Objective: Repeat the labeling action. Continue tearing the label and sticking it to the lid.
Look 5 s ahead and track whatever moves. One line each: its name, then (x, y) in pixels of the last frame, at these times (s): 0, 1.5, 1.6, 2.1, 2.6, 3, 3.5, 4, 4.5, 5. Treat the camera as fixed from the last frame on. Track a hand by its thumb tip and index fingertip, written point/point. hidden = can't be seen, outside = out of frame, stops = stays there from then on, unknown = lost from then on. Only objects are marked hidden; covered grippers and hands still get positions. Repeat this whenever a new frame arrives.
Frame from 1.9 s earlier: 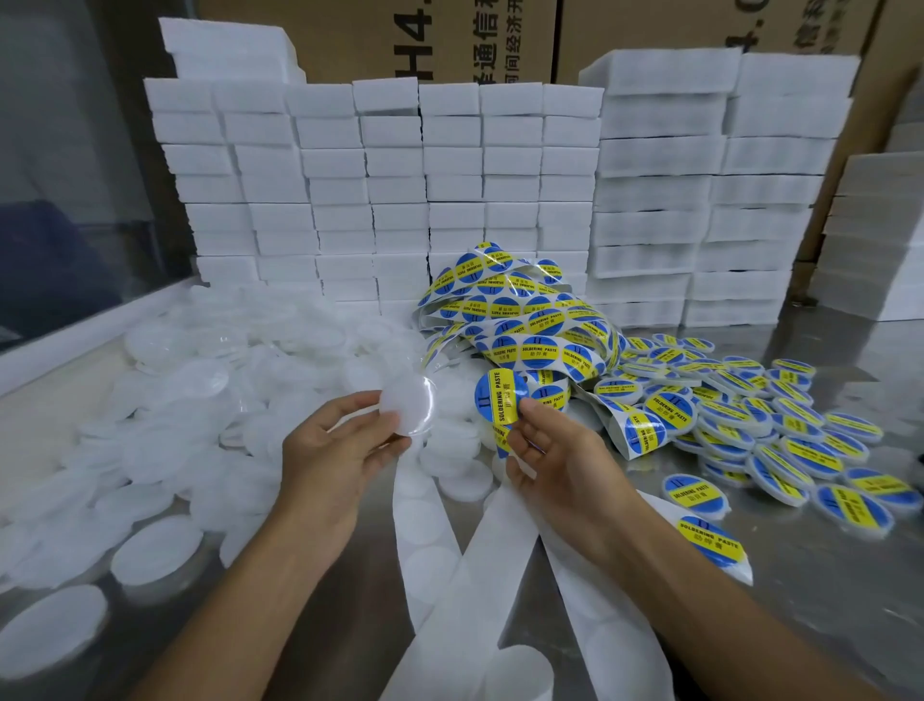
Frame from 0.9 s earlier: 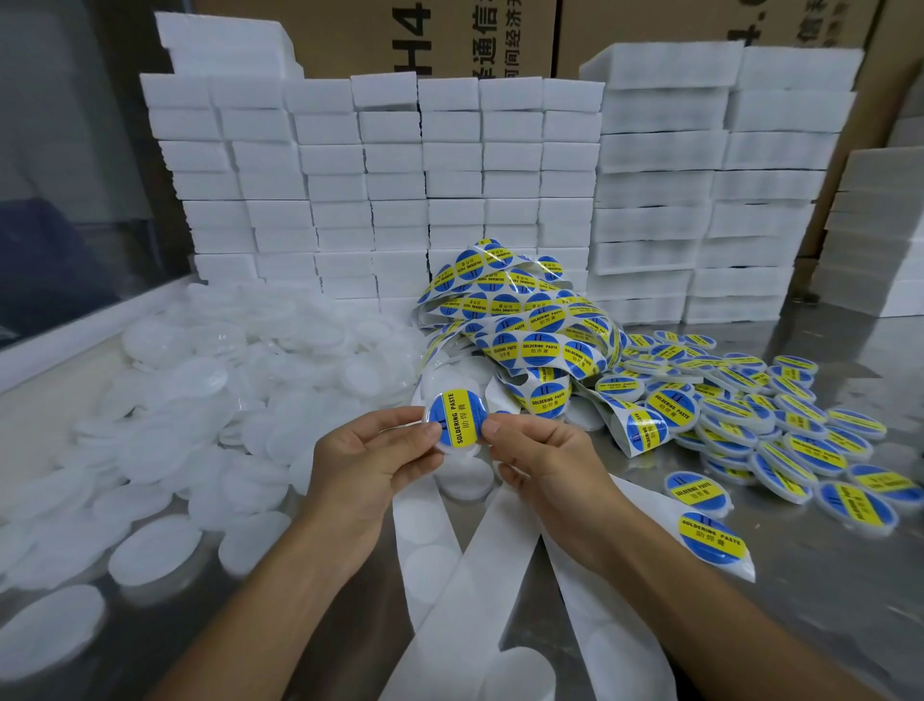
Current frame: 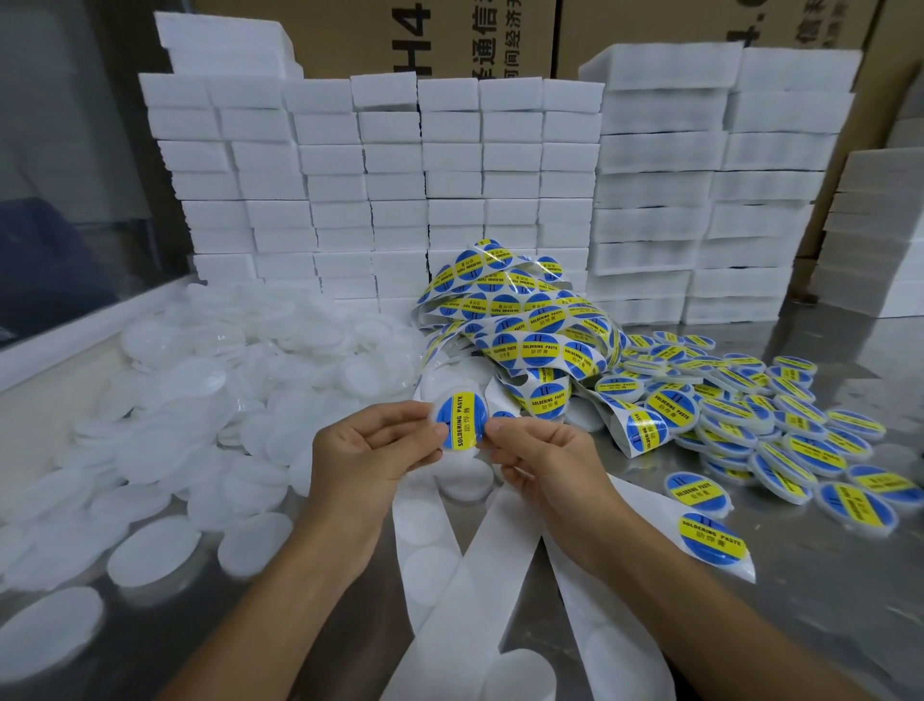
white round plastic lid: (459, 422) (484, 440) (486, 445) (485, 458) (469, 438) (501, 399) (595, 375) hidden hidden hidden
round blue and yellow label: (462, 421) (487, 440) (489, 445) (486, 458) (469, 438) (501, 399) (595, 375) hidden hidden hidden
long white label backing strip: (478, 585) (478, 585) (478, 585) (478, 585) (478, 585) (478, 585) (532, 563) (518, 555) (501, 536) (450, 511)
left hand: (446, 429)/(435, 410) (472, 458)/(473, 419) (477, 460)/(479, 424) (468, 457)/(479, 428) (439, 422)/(458, 422) (509, 507)/(488, 452) (524, 507)/(510, 493) (553, 547)/(530, 469) (520, 508)/(519, 458) (465, 469)/(477, 415)
right hand: (481, 427)/(472, 426) (478, 422)/(487, 443) (495, 420)/(497, 452) (492, 414)/(512, 463) (476, 428)/(464, 449) (493, 417)/(494, 430) (607, 374)/(610, 367) (654, 372)/(705, 349) (589, 386)/(586, 374) (543, 426)/(533, 416)

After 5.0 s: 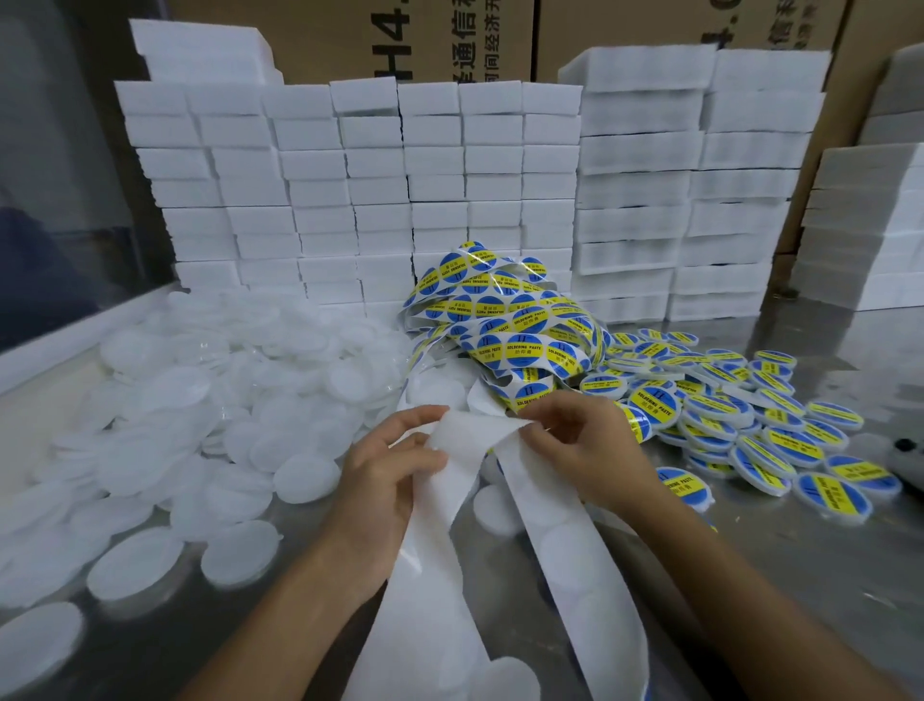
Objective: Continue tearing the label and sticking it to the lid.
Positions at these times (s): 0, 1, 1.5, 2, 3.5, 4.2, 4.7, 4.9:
long white label backing strip: (433, 513) (431, 525) (434, 551) (434, 543) (439, 559) stops
round blue and yellow label: hidden (445, 415) (455, 432) (487, 414) (468, 421) (469, 413) (470, 410) (474, 404)
white round plastic lid: hidden hidden hidden hidden hidden hidden (391, 416) (413, 412)
left hand: (447, 470)/(459, 416) (446, 449)/(451, 401) (455, 454)/(463, 441) (455, 468)/(475, 442) (340, 468)/(316, 456) (379, 468)/(336, 433) (407, 411)/(391, 444) (404, 417)/(395, 429)
right hand: (526, 425)/(516, 416) (482, 431)/(474, 413) (462, 440)/(459, 425) (499, 407)/(498, 411) (472, 430)/(477, 422) (477, 425)/(483, 414) (480, 417)/(483, 410) (479, 416)/(481, 407)

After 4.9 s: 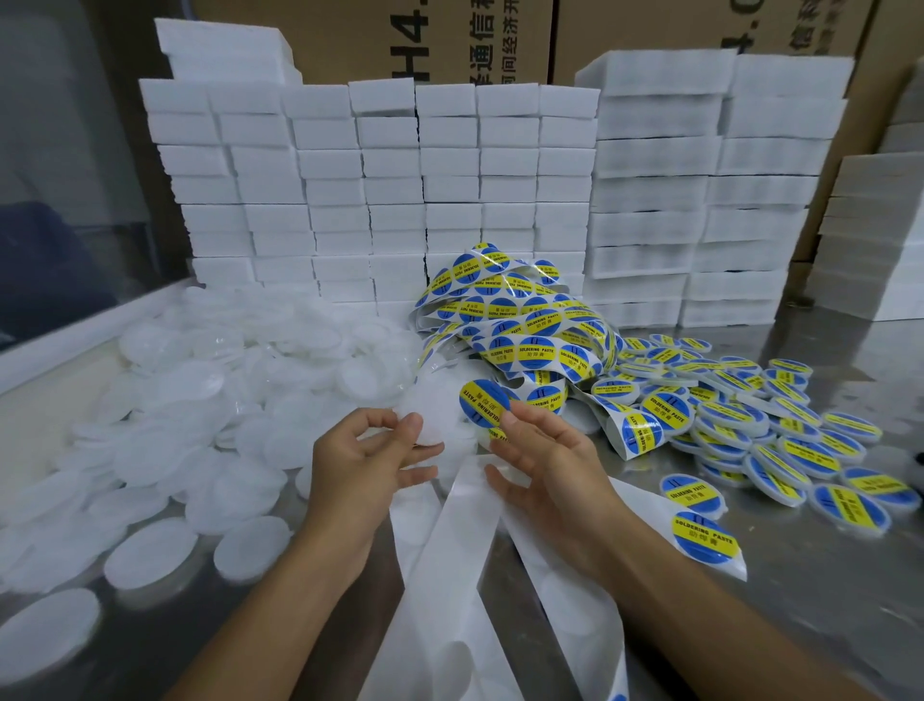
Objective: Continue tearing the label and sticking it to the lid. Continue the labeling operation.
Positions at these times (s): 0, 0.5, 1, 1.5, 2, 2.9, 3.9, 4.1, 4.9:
round blue and yellow label: (488, 405) (487, 410) (461, 433) (460, 434) (466, 433) (482, 432) (488, 446) (488, 445) (477, 451)
white round plastic lid: (426, 412) (440, 426) (455, 434) (457, 435) (463, 435) (482, 432) (488, 446) (488, 445) (477, 451)
left hand: (417, 416)/(408, 428) (421, 432)/(416, 422) (437, 437)/(433, 426) (440, 439)/(433, 428) (447, 441)/(439, 427) (457, 450)/(458, 427) (450, 446)/(464, 437) (453, 447)/(469, 429) (452, 454)/(458, 428)
right hand: (492, 417)/(495, 408) (495, 417)/(495, 409) (474, 430)/(472, 419) (476, 434)/(474, 428) (478, 431)/(480, 431) (463, 436)/(475, 411) (500, 415)/(499, 432) (476, 429)/(489, 425) (482, 435)/(489, 428)

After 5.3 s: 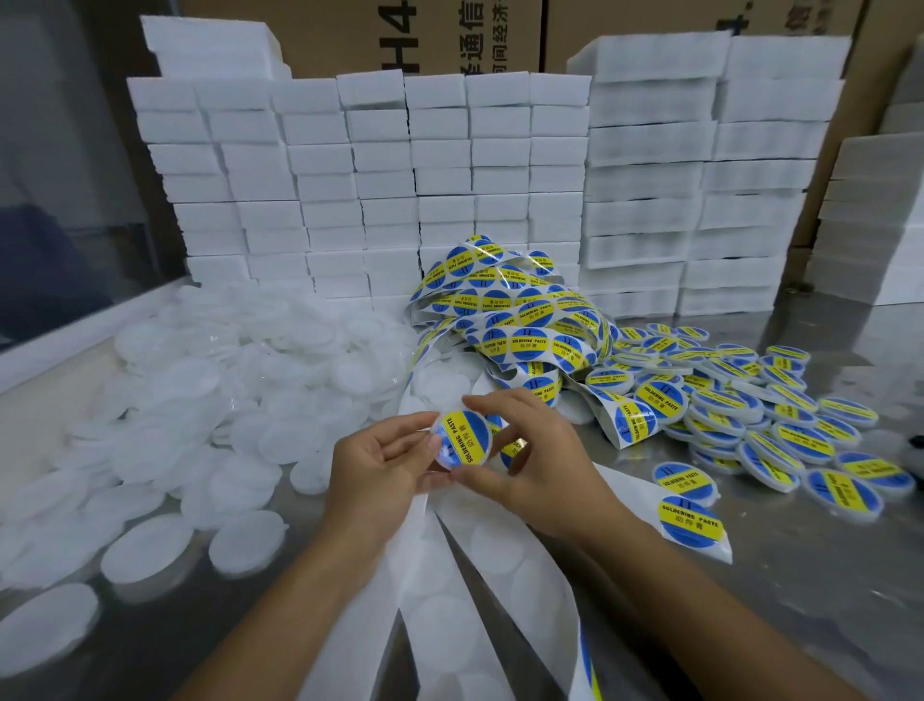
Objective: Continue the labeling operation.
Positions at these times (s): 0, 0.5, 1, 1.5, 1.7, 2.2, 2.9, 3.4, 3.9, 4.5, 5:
long white label backing strip: (387, 575) (387, 575) (387, 575) (387, 575) (387, 575) (408, 531) (417, 536) (406, 552) (410, 564) (428, 565) (428, 565)
round blue and yellow label: (462, 439) (484, 430) (629, 380) stops
white round plastic lid: (462, 439) (484, 430) (629, 380) stops
round blue and yellow label: hidden hidden hidden hidden hidden hidden (460, 417) (475, 417) (494, 377) (465, 409) (481, 399)
left hand: (435, 438)/(441, 421) (449, 431)/(453, 425) (448, 448)/(453, 448) (444, 470)/(426, 431) (421, 454)/(423, 435) (434, 407)/(427, 404) (469, 441)/(478, 427) (455, 446)/(472, 434) (439, 464)/(453, 475) (389, 431)/(391, 440) (374, 466)/(370, 466)
right hand: (453, 471)/(459, 399) (473, 445)/(481, 412) (627, 388)/(638, 404) (571, 385)/(569, 385) (489, 426)/(491, 398) (503, 413)/(507, 415) (504, 411)/(483, 399) (487, 409)/(487, 415) (510, 390)/(504, 385) (479, 419)/(476, 401) (490, 409)/(487, 402)

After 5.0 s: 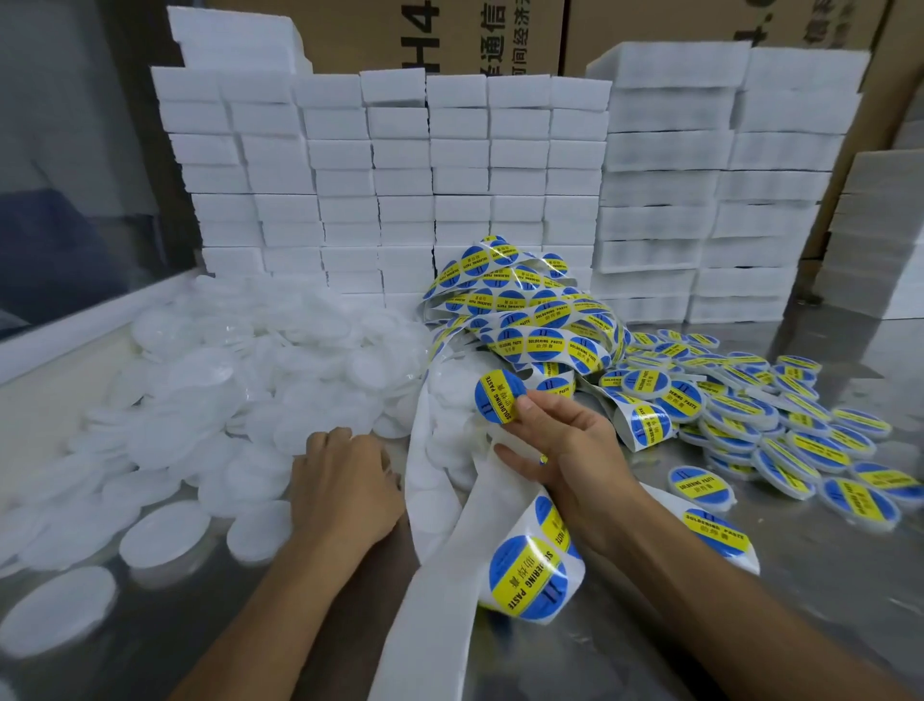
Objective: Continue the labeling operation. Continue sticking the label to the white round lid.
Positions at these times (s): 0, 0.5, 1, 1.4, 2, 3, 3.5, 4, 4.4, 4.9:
round blue and yellow label: (501, 396) (500, 378) (515, 372) (509, 373) (489, 403) (478, 415) (487, 421) (480, 413) (482, 427) (499, 440)
white round plastic lid: hidden (418, 412) (492, 422) (459, 400) (468, 413) (476, 416) (487, 422) (481, 413) (483, 427) (499, 440)
left hand: (391, 460)/(385, 460) (431, 418)/(414, 402) (473, 438)/(482, 421) (435, 418)/(448, 390) (450, 423)/(446, 409) (456, 423)/(449, 411) (471, 439)/(467, 420) (467, 430)/(458, 420) (471, 430)/(470, 413) (490, 446)/(500, 418)
right hand: (511, 406)/(506, 400) (504, 404)/(509, 388) (497, 415)/(518, 378) (515, 396)/(516, 381) (505, 410)/(504, 403) (493, 418)/(494, 411) (491, 420)/(502, 415) (476, 429)/(487, 397) (489, 414)/(486, 418) (502, 400)/(507, 439)

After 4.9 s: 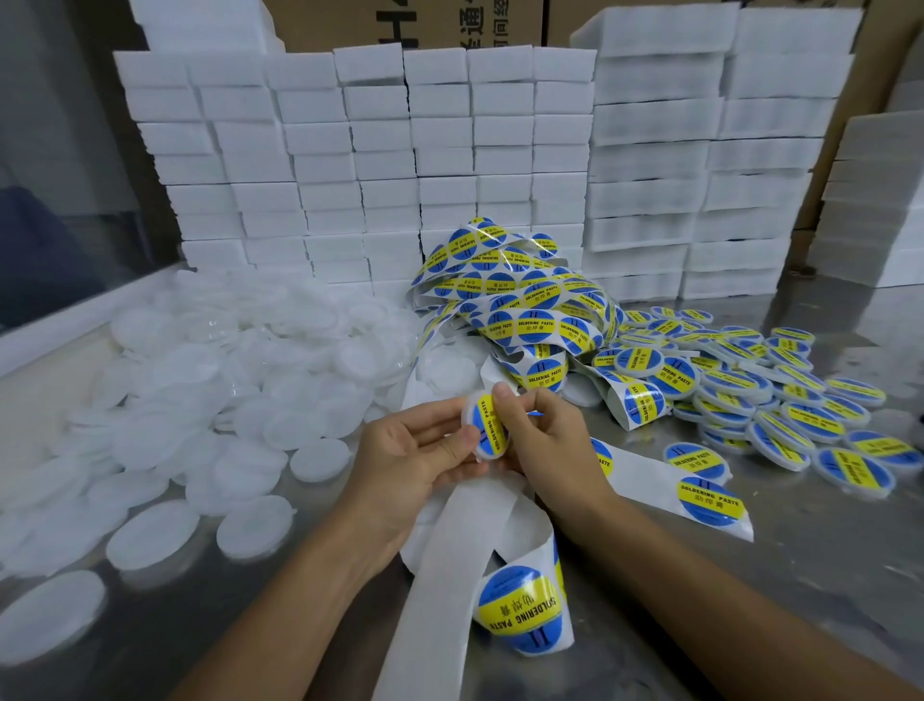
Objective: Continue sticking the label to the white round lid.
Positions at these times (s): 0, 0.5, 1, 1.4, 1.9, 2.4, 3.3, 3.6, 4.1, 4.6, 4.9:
long white label backing strip: (455, 549) (455, 549) (455, 549) (467, 540) (482, 507) (484, 502) (447, 507) (454, 508) (455, 519) (452, 517) (453, 524)
round blue and yellow label: (489, 425) (470, 417) (464, 412) (487, 388) (617, 354) hidden hidden hidden hidden hidden hidden
white round plastic lid: (487, 425) (469, 417) (464, 412) (485, 388) (617, 354) hidden hidden hidden hidden hidden hidden
round blue and yellow label: hidden hidden hidden hidden hidden hidden (457, 407) (472, 388) (469, 410) (521, 379) (470, 384)
left hand: (479, 431)/(488, 402) (452, 417)/(464, 401) (427, 397)/(449, 403) (486, 452)/(463, 418) (456, 451)/(463, 430) (433, 420)/(447, 402) (456, 405)/(432, 405) (463, 422)/(470, 415) (463, 427)/(478, 428) (456, 433)/(466, 420) (473, 437)/(451, 446)
right hand: (492, 384)/(498, 423) (477, 406)/(485, 415) (467, 422)/(472, 393) (486, 400)/(483, 380) (623, 353)/(629, 350) (618, 356)/(614, 350) (467, 440)/(465, 408) (481, 415)/(479, 388) (483, 416)/(481, 414) (538, 385)/(534, 395) (498, 392)/(493, 380)

